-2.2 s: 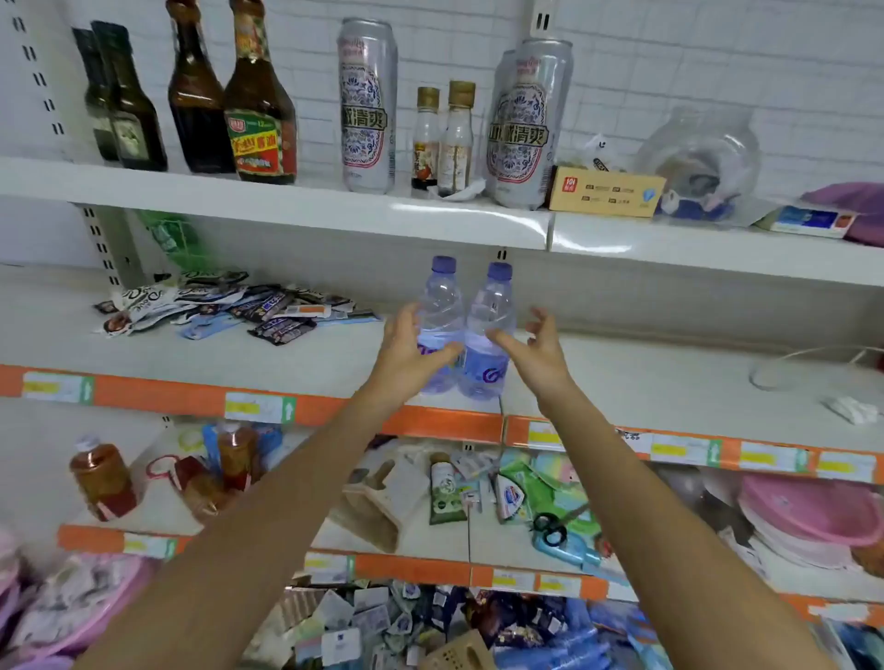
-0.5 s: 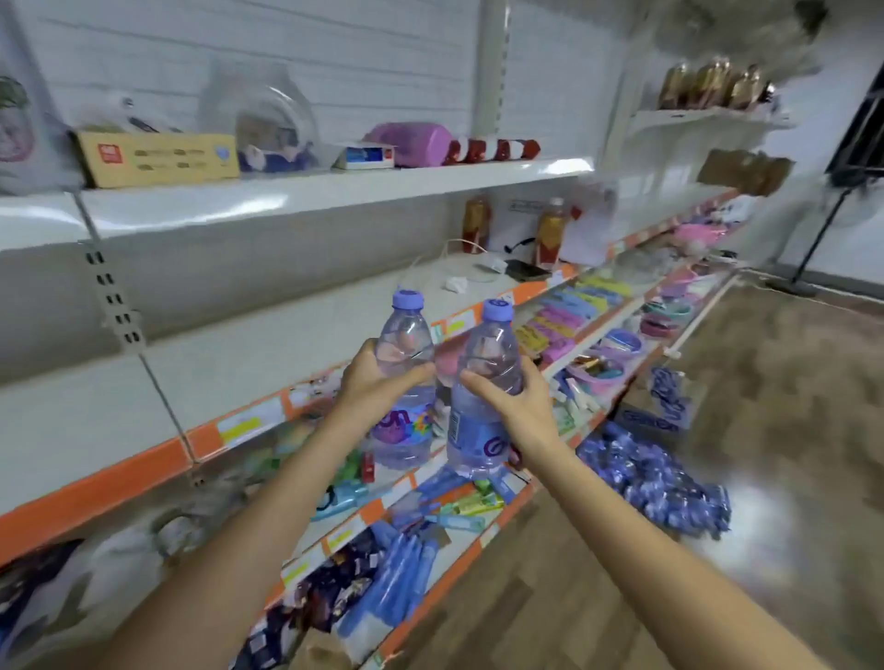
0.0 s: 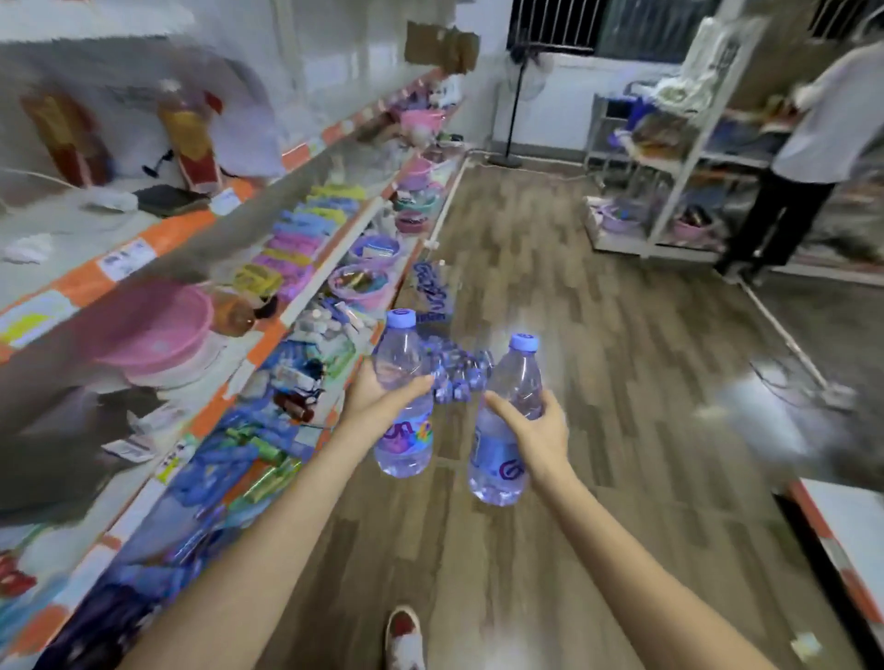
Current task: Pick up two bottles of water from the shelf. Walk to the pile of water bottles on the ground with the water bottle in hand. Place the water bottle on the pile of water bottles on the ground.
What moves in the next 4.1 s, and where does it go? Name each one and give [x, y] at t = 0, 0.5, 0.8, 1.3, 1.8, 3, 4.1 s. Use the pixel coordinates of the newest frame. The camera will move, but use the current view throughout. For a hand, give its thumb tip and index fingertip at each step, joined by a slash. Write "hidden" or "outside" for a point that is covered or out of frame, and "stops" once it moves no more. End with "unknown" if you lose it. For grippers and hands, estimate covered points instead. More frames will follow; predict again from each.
water bottle with colorful label: [402, 397] [555, 299] [600, 273] [560, 237] [528, 215] [513, 227] [465, 359]
water bottle with blue label: [507, 421] [617, 344] [649, 322] [590, 256] [548, 233] [498, 245] [448, 376]
left hand: [426, 385]/[406, 371] [579, 297]/[555, 291] [620, 273]/[597, 270] [566, 238]/[555, 235] [534, 213]/[515, 216] [512, 222]/[498, 238] [451, 350]/[445, 361]
right hand: [486, 397]/[506, 395] [608, 313]/[627, 313] [646, 294]/[660, 293] [597, 232]/[599, 229] [554, 210]/[553, 200] [513, 215]/[502, 210] [447, 345]/[446, 349]

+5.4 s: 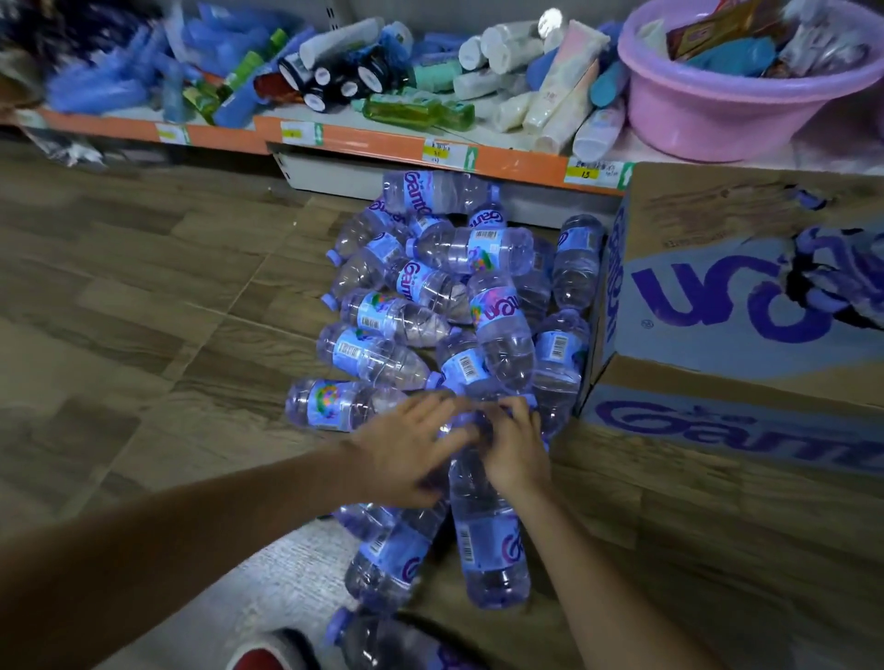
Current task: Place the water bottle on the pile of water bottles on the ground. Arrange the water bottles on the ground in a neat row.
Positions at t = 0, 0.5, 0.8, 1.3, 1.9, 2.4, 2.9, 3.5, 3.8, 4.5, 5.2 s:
water bottle with colorful label: [387, 490] [397, 340] stops
water bottle with blue label: [486, 525] [487, 501] [512, 515] [512, 515] [512, 515] hidden hidden hidden hidden hidden hidden
water bottle with blue label: [577, 265] [577, 265] [577, 265] [577, 265] [577, 265] [577, 265] [572, 265] [550, 277] [565, 233] [567, 212] [527, 185]
water bottle with blue label: hidden hidden hidden hidden hidden hidden [512, 264] [506, 275] [504, 270] [517, 266] [498, 200]
water bottle with colorful label: [401, 646] [401, 646] [430, 504] [464, 343] [458, 364] [455, 377] hidden hidden hidden hidden hidden
left hand: [429, 515]/[459, 436] [394, 514]/[419, 448] [452, 404]/[470, 356] [505, 280]/[486, 287] [531, 306]/[549, 282] [539, 304]/[554, 283] [495, 303]/[492, 304] [477, 324]/[472, 314] [494, 319]/[485, 303] [524, 331]/[556, 309] [534, 221]/[523, 200]
right hand: [472, 422]/[475, 402] [491, 519]/[491, 504] unknown

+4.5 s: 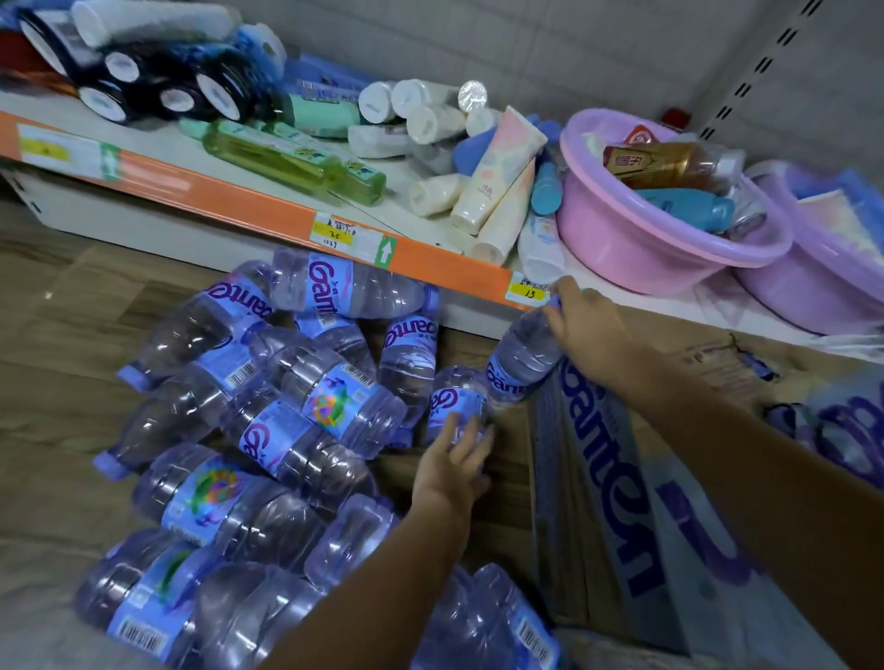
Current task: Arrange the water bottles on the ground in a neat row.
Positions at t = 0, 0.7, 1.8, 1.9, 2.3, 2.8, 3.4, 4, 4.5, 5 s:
water bottle with blue label: [454, 410] [472, 366] [470, 331] [469, 336] [476, 344] stops
water bottle with blue label: [409, 359] [409, 359] [383, 345] [393, 337] [423, 323] [416, 327] stops
water bottle with blue label: [349, 287] [349, 287] [349, 287] [349, 287] [349, 287] [349, 287] [354, 300] [269, 303] [343, 244] [340, 271]
water bottle with blue label: [336, 338] [336, 338] [336, 338] [336, 338] [336, 338] [336, 338] [336, 338] [336, 338] [317, 335] [304, 339]
left hand: [466, 503]/[500, 463] [501, 378]/[471, 331] [377, 416]/[407, 365] [395, 363]/[407, 314] [458, 270]/[418, 246] [448, 268]/[411, 250] [333, 314]/[351, 254] [246, 354]/[249, 277] [350, 366]/[336, 335] [367, 366]/[383, 356]
right hand: [549, 300]/[555, 296] [470, 378]/[462, 343] [489, 287]/[523, 291] [490, 282]/[518, 289] [483, 294]/[509, 280] [476, 291]/[497, 274] [481, 302]/[497, 294] [361, 295]/[335, 228] [361, 249]/[387, 175] [344, 261]/[367, 210]

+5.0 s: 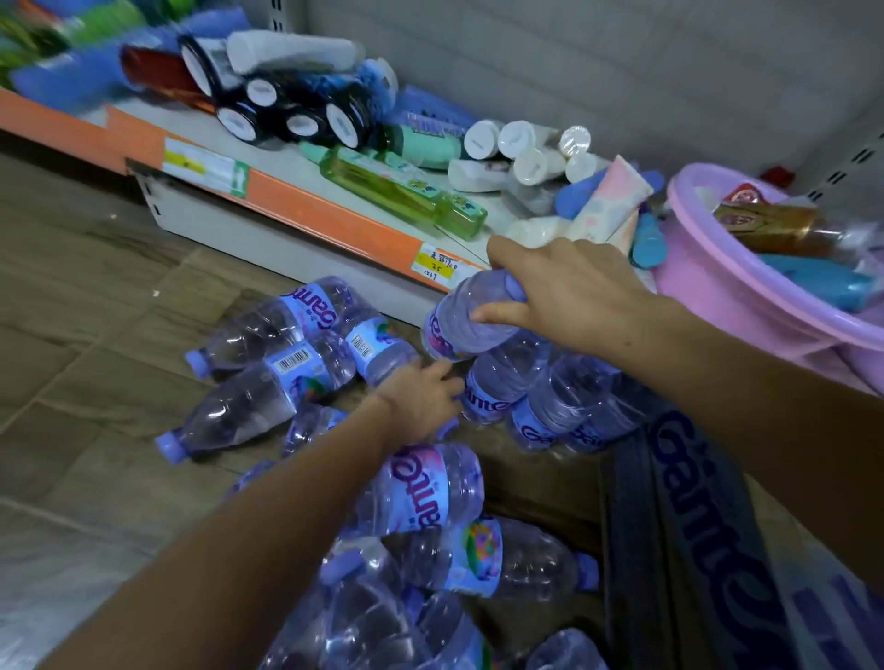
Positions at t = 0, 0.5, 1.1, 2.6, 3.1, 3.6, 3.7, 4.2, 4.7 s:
water bottle with blue label: [470, 315] [443, 336] [441, 337] [469, 333] stops
water bottle with blue label: [391, 366] [381, 312] [387, 314] [401, 309] stops
water bottle with colorful label: [497, 558] [497, 558] [497, 558] [504, 569] [701, 587] [691, 516] [670, 505] [650, 508] [654, 533]
water bottle with colorful label: [407, 490] [407, 490] [407, 490] [444, 507] [548, 588] [608, 534] [609, 530] [604, 508] [570, 489]
left hand: [453, 402]/[465, 392] [397, 267]/[365, 254] [420, 269]/[400, 236] [347, 497]/[350, 444] [523, 470]/[522, 439] [578, 460]/[605, 436] [587, 458]/[616, 436] [602, 445]/[635, 422] [443, 366]/[451, 333]
right hand: [470, 305]/[495, 255] [453, 315]/[455, 286] [454, 296]/[450, 265] [569, 627]/[586, 590] [678, 505]/[743, 518] [678, 440]/[752, 467] [682, 441]/[720, 449] [665, 449]/[706, 438] [630, 438]/[634, 404]

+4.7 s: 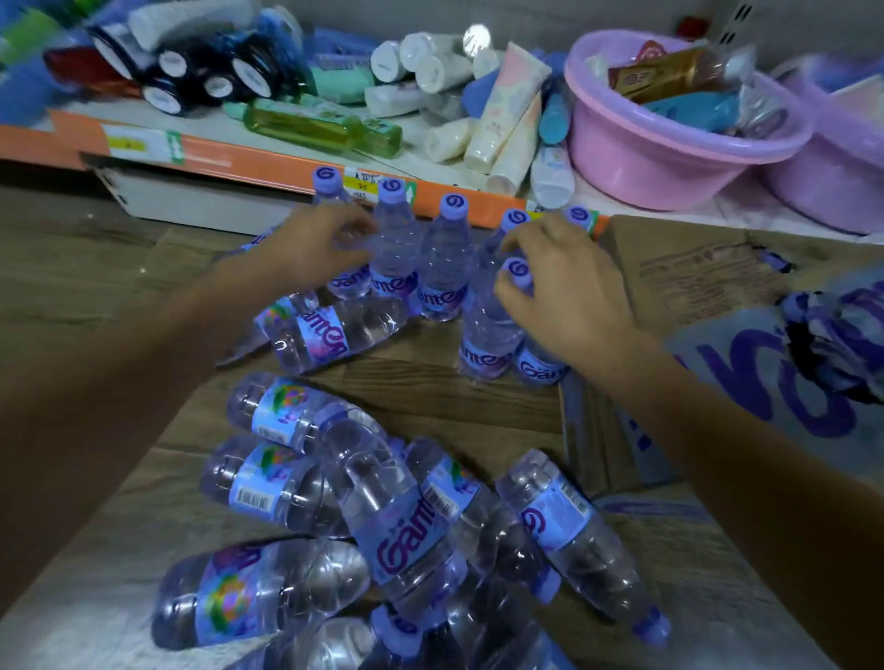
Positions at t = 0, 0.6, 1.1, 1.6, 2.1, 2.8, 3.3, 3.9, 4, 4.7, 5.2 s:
water bottle with colorful label: [391, 518] [391, 518] [417, 547] [427, 470] [396, 301] [434, 304] stops
water bottle with blue label: [338, 330] [340, 329] [348, 343] [310, 340] [332, 287] [381, 294] [378, 293] stops
water bottle with colorful label: [265, 329] [265, 329] [265, 329] [265, 329] [265, 329] [265, 329] [265, 329] [259, 331] [263, 333] [270, 288] [310, 289]
water bottle with colorful label: [297, 414] [297, 414] [297, 414] [297, 414] [297, 414] [297, 414] [297, 414] [297, 414] [307, 402] [277, 381] [398, 381]
left hand: [366, 255]/[371, 229] [332, 324]/[325, 296] [405, 336]/[398, 305] [373, 311]/[352, 293] [334, 258]/[318, 239] [387, 250]/[386, 220] [388, 267]/[372, 213] [199, 344]/[173, 321] [214, 380]/[188, 352] [234, 269]/[218, 280] [308, 213]/[268, 236]
right hand: [503, 263]/[510, 241] [365, 381]/[372, 396] [319, 431]/[337, 437] [400, 367]/[447, 386] [378, 259]/[405, 251] [418, 261]/[464, 251] [427, 276]/[451, 216] [392, 421]/[398, 392] [375, 434]/[386, 399] [320, 352]/[359, 348] [429, 343]/[463, 339]

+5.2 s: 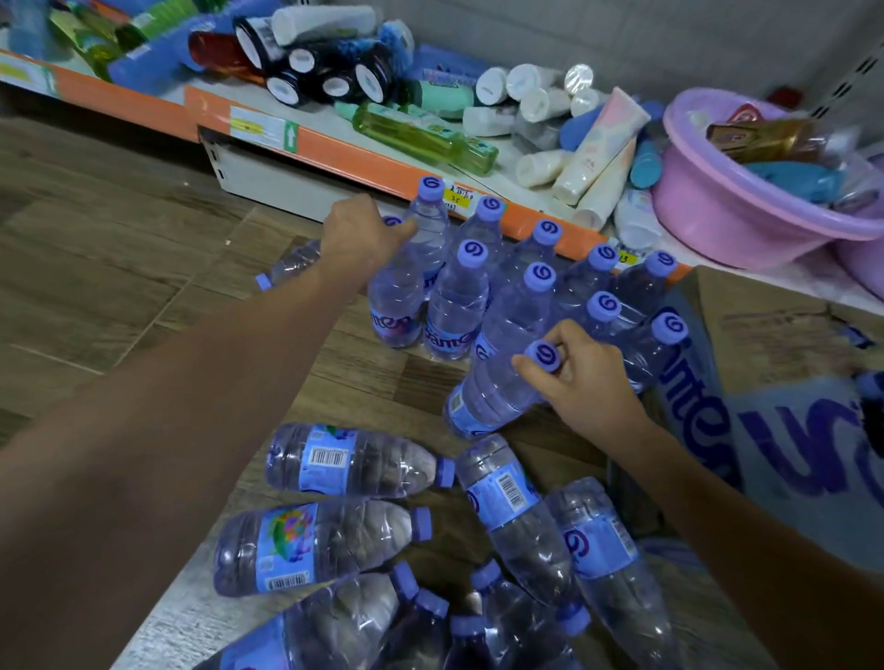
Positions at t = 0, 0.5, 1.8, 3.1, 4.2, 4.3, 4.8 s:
water bottle with blue label: [525, 624] [525, 624] [525, 624] [525, 624] outside outside [441, 346]
water bottle with colorful label: [395, 287] [404, 289] [414, 291] [414, 291] [414, 291] [414, 291] hidden
water bottle with colorful label: [497, 391] [553, 387] [638, 432] [636, 430] [640, 439] stops
water bottle with blue label: [518, 525] [518, 525] [512, 495] [569, 411] stops
water bottle with colorful label: [610, 566] [610, 566] [610, 566] [610, 566] [592, 579] [598, 559] [573, 313]
left hand: [415, 218]/[370, 233] [420, 246]/[396, 227] [593, 610]/[587, 580] [602, 381]/[628, 360] [559, 647]/[533, 601] outside/[588, 598] [510, 257]/[459, 239]
right hand: [516, 359]/[547, 361] [576, 345]/[598, 342] [642, 384]/[672, 378] [649, 388]/[689, 384] [647, 669]/[654, 623] [642, 612]/[653, 573] [638, 219]/[659, 233]

